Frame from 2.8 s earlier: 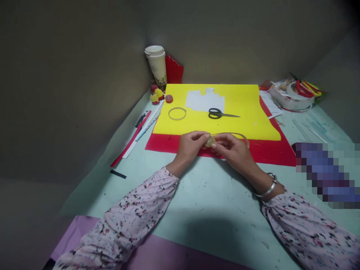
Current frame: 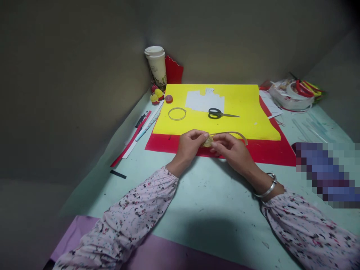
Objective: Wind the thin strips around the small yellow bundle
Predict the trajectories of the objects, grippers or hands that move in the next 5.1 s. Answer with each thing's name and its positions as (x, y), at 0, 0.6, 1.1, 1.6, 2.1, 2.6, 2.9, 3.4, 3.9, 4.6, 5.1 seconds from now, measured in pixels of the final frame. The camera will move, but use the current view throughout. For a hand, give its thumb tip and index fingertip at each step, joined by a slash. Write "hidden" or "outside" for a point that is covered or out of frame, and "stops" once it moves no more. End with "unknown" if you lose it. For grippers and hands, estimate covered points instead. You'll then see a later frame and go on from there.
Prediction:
right hand: (211, 143)/(212, 141) (219, 136)/(218, 136) (219, 139)/(216, 138) (216, 142)/(213, 139) (214, 143)/(210, 139) (206, 147)/(209, 137) (211, 146)/(214, 137) (214, 150)/(211, 139) (215, 149)/(213, 139) (216, 145)/(215, 138) (214, 146)/(212, 137)

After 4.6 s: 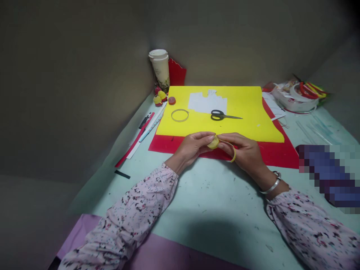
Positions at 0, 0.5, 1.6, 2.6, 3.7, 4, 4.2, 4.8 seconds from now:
right hand: (218, 146)/(217, 139) (216, 147)/(214, 138) (217, 148)/(215, 140) (222, 140)/(217, 138) (217, 151)/(217, 142) (217, 152)/(216, 142) (216, 154)/(215, 143) (217, 150)/(215, 143)

